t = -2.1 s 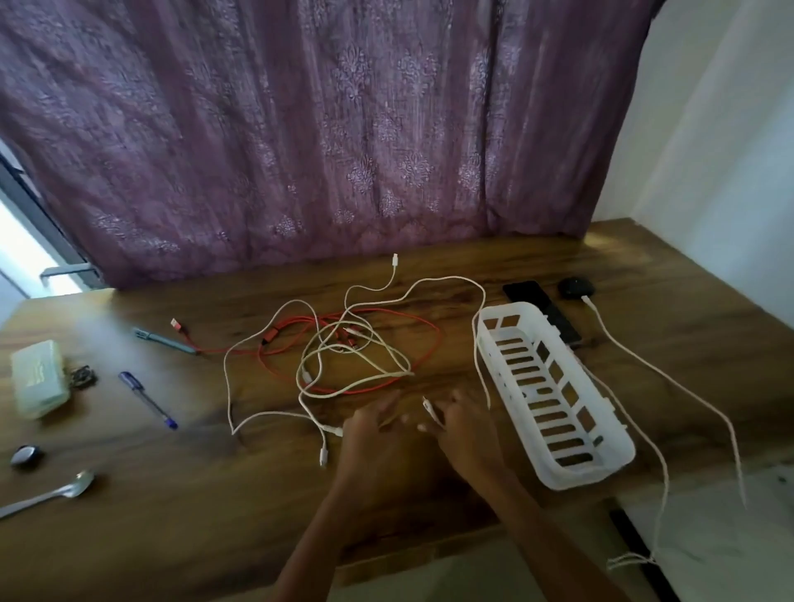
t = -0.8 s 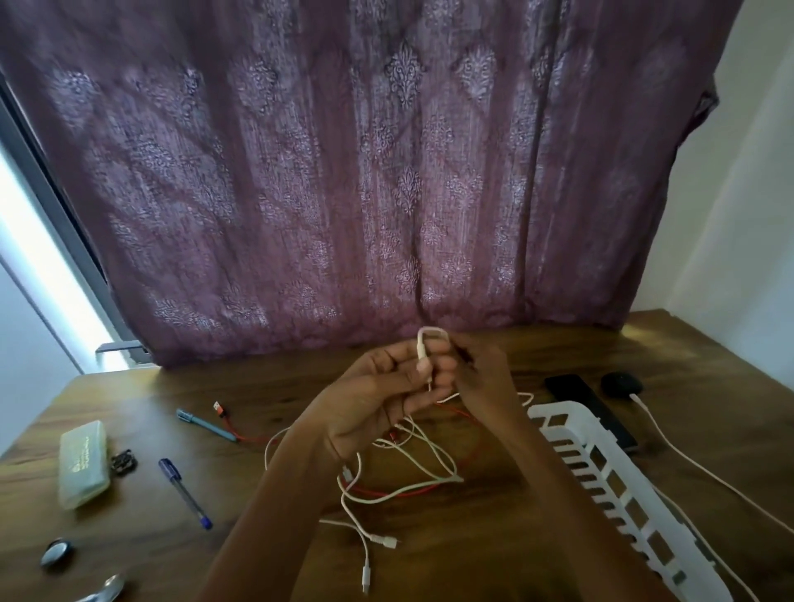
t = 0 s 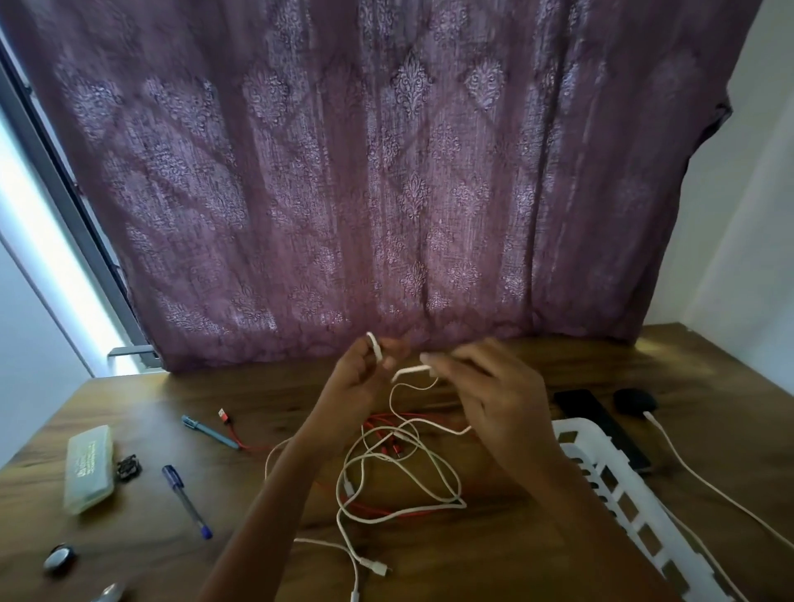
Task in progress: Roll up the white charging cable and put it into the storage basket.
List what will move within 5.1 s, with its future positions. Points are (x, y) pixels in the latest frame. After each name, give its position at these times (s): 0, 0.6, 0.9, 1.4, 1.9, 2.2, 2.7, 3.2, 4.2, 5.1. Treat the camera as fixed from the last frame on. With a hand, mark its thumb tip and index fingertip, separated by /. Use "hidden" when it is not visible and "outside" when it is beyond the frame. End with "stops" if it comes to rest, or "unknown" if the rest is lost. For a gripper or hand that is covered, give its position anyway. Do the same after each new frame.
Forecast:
white charging cable: (409, 370) (416, 325) (398, 310) (371, 358) (411, 328) (404, 298) (380, 311) (411, 327) (378, 311) (444, 329)
left hand: (394, 358)/(404, 349) (395, 318)/(418, 332) (373, 294)/(392, 302) (370, 322)/(377, 323) (402, 320)/(439, 340) (388, 284)/(423, 299) (379, 291)/(394, 286) (402, 314)/(431, 341) (376, 293)/(397, 277) (427, 301)/(441, 335)
right hand: (446, 362)/(427, 347) (430, 308)/(419, 287) (411, 360)/(398, 346) (431, 400)/(405, 380) (428, 280)/(418, 273) (425, 305)/(410, 319) (411, 403)/(394, 380) (429, 299)/(421, 287) (410, 369)/(398, 349) (433, 290)/(421, 281)

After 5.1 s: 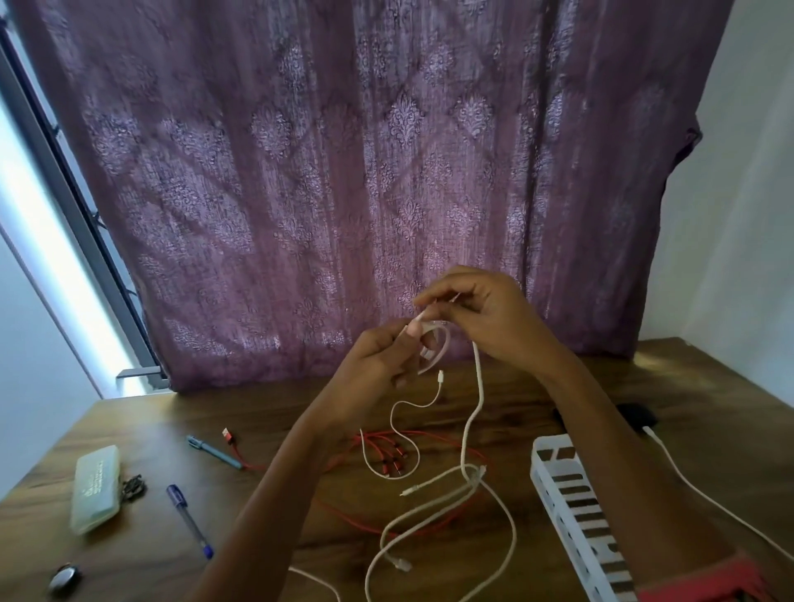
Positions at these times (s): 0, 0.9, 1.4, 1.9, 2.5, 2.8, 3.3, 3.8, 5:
white charging cable: (434, 345) (413, 336) (415, 347) (418, 358) (413, 342) (414, 345) (419, 356) (412, 341) (417, 356)
left hand: (418, 318)/(431, 350) (385, 319)/(418, 341) (395, 331)/(419, 325) (401, 326)/(426, 344) (397, 319)/(419, 333) (401, 329)/(426, 346) (399, 337)/(419, 355) (384, 325)/(407, 333) (398, 337)/(422, 340)
right hand: (425, 308)/(412, 300) (416, 333)/(405, 331) (427, 340)/(412, 336) (424, 345)/(412, 333) (418, 348)/(426, 345) (422, 338)/(423, 349) (444, 313)/(451, 311) (439, 351)/(439, 336) (485, 342)/(487, 308)

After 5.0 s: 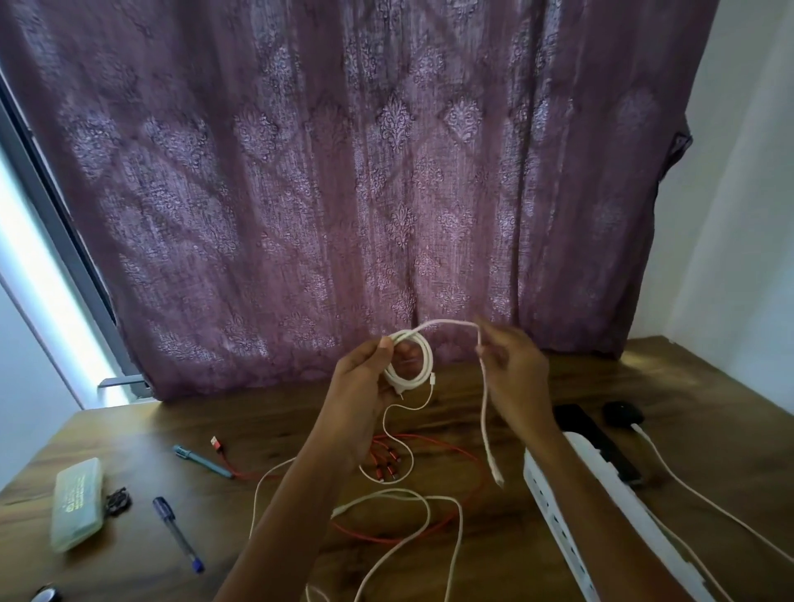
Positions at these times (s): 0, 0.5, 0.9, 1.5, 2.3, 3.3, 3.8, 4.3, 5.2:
white charging cable: (411, 359) (422, 369) (416, 346) (438, 374) (443, 368) (425, 368) (431, 370) (426, 356) (426, 368)
left hand: (392, 341)/(416, 343) (406, 348)/(431, 356) (396, 332)/(425, 331) (436, 338)/(434, 318) (428, 352)/(443, 343) (420, 351)/(429, 344) (424, 350)/(443, 335) (410, 343)/(416, 333) (416, 351)/(433, 343)
right hand: (478, 344)/(479, 310) (462, 330)/(450, 311) (420, 350)/(410, 342) (431, 342)/(426, 359) (446, 334)/(453, 332) (439, 358)/(443, 365) (442, 345)/(444, 341) (443, 354)/(437, 348) (469, 316)/(477, 319)

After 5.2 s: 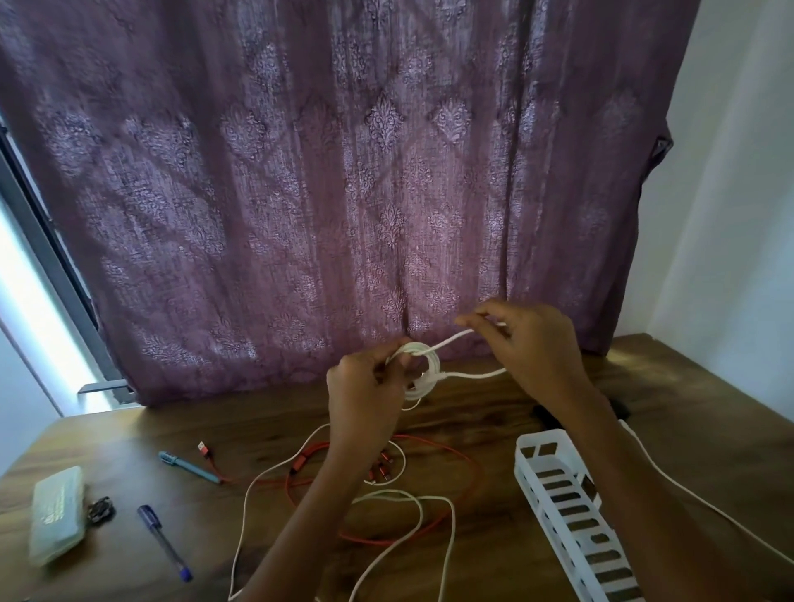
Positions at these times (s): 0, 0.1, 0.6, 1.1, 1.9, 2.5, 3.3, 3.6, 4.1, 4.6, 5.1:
white charging cable: (418, 369) (417, 365) (419, 370) (431, 389) (425, 364) (420, 352) (429, 359) (425, 366) (414, 368) (422, 364) (412, 360)
left hand: (408, 352)/(425, 344) (401, 349)/(411, 336) (408, 363)/(415, 352) (430, 365)/(439, 362) (407, 346)/(407, 340) (401, 342)/(410, 338) (404, 345)/(410, 346) (402, 353)/(404, 361) (392, 357)/(396, 360) (397, 352)/(397, 359) (386, 353)/(391, 355)
right hand: (461, 316)/(469, 319) (465, 320)/(468, 325) (444, 346)/(433, 344) (444, 348)/(442, 348) (445, 343)/(431, 344) (422, 350)/(424, 367) (434, 360)/(447, 346) (446, 357)/(445, 357) (433, 356)/(433, 383) (444, 334)/(436, 361) (458, 341)/(440, 364)

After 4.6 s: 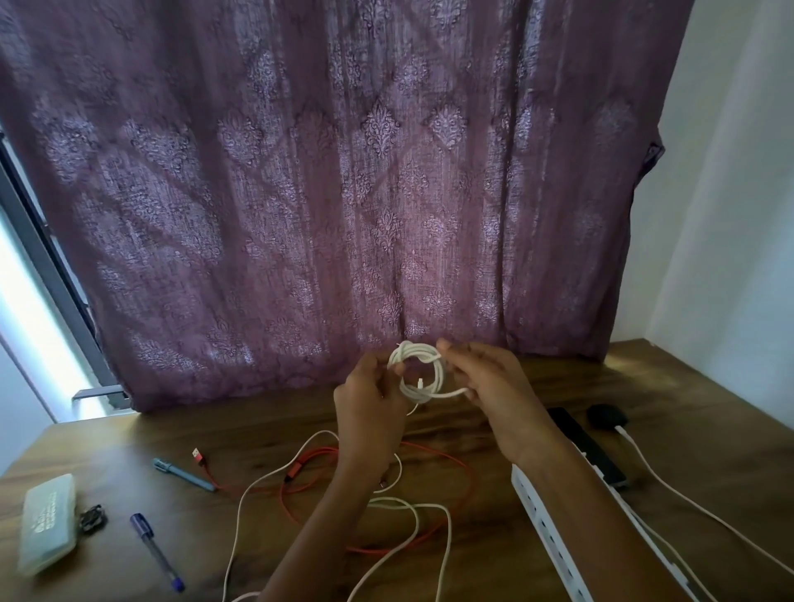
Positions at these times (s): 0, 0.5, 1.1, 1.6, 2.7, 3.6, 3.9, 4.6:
white charging cable: (417, 371) (407, 367) (411, 371) (421, 392) (426, 381) (423, 378) (425, 378) (414, 370)
left hand: (392, 359)/(392, 366) (380, 360)/(386, 362) (392, 371)/(402, 367) (422, 376)/(428, 361) (417, 364)/(433, 358) (416, 364)/(430, 357) (415, 366)/(427, 348) (397, 350)/(405, 346)
right hand: (438, 341)/(431, 368) (453, 348)/(434, 371) (441, 358)/(430, 354) (435, 362)/(428, 366) (435, 370)/(458, 363) (419, 387)/(426, 379) (422, 380)/(411, 383) (427, 381)/(419, 378)

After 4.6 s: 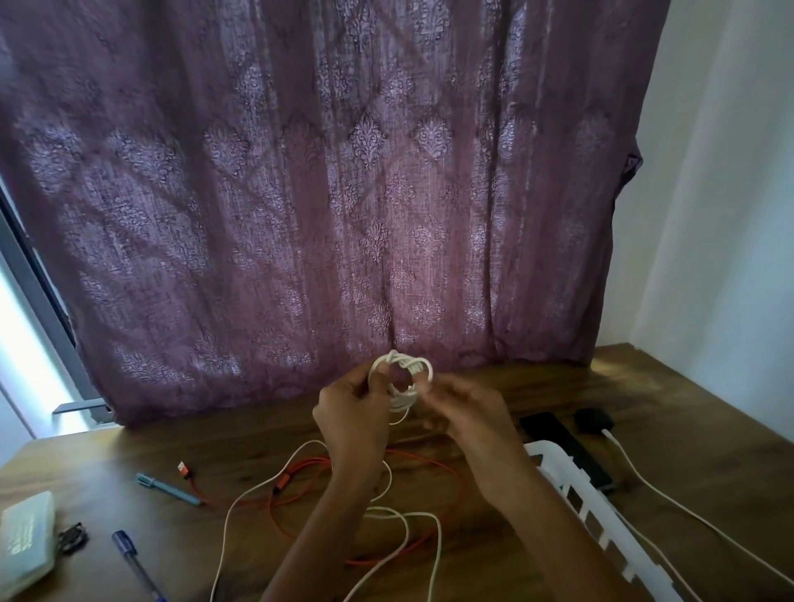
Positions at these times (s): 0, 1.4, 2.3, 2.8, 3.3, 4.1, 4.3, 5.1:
white charging cable: (401, 377) (422, 398) (434, 397) (434, 400) (442, 394) (432, 391) (428, 391) (422, 381)
left hand: (384, 358)/(392, 353) (410, 374)/(417, 370) (419, 375)/(430, 372) (419, 380)/(437, 356) (437, 393)/(436, 347) (416, 390)/(432, 373) (412, 389)/(431, 380) (401, 377)/(410, 362)
right hand: (413, 388)/(406, 386) (447, 381)/(441, 378) (432, 391)/(437, 382) (441, 397)/(433, 384) (443, 386)/(458, 367) (433, 390)/(426, 383) (435, 387)/(454, 351) (472, 383)/(460, 374)

